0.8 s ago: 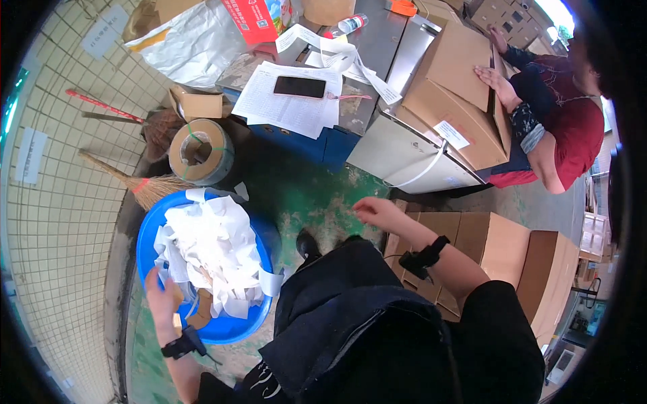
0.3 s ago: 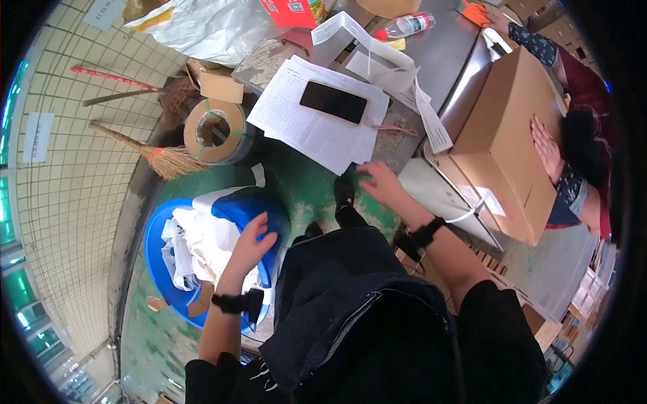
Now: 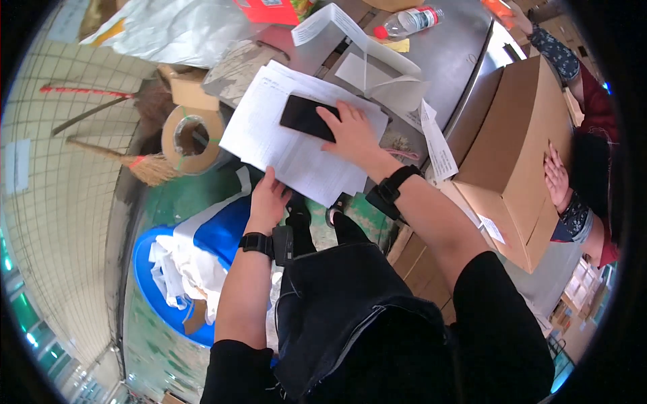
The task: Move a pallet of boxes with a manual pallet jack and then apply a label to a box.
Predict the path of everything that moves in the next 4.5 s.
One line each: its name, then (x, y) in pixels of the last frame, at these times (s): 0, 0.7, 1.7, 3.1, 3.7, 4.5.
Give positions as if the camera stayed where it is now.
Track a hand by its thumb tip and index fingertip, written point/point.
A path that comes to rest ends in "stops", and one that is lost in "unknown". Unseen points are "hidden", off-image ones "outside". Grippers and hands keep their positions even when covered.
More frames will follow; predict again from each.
stack of printed paper sheets: (301, 133) (276, 105) stops
black smartphone: (311, 118) (276, 93) (283, 99) stops
strip of white carton number labels: hidden (363, 126) (373, 157) outside (446, 394) (430, 366)
left hand: (271, 168)/(279, 167) (248, 125)/(239, 118) (348, 160)/(355, 131) (435, 402)/(449, 389) (474, 378)/(498, 366) (470, 396)/(507, 397)
right hand: (327, 142)/(323, 110) (279, 118)/(280, 88) (394, 169)/(395, 162) outside outside (368, 388)/(372, 385)

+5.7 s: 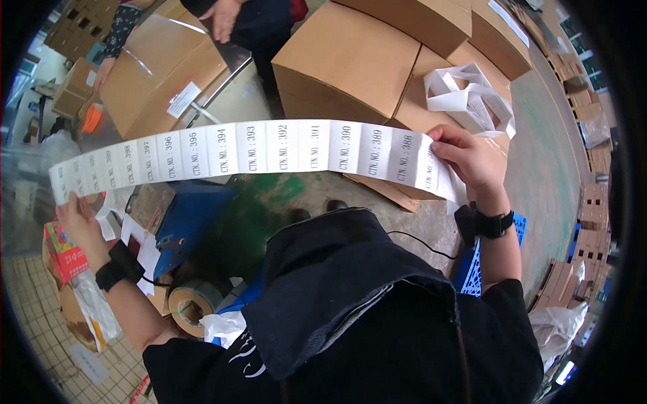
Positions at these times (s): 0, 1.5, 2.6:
strip of white carton number labels: (248, 147) (268, 156) (262, 156)
left hand: (73, 195)/(65, 192) (98, 154)/(96, 142) (131, 175)/(122, 159)
right hand: (435, 144)/(427, 143) (454, 203)/(453, 201) (421, 166)/(417, 158)

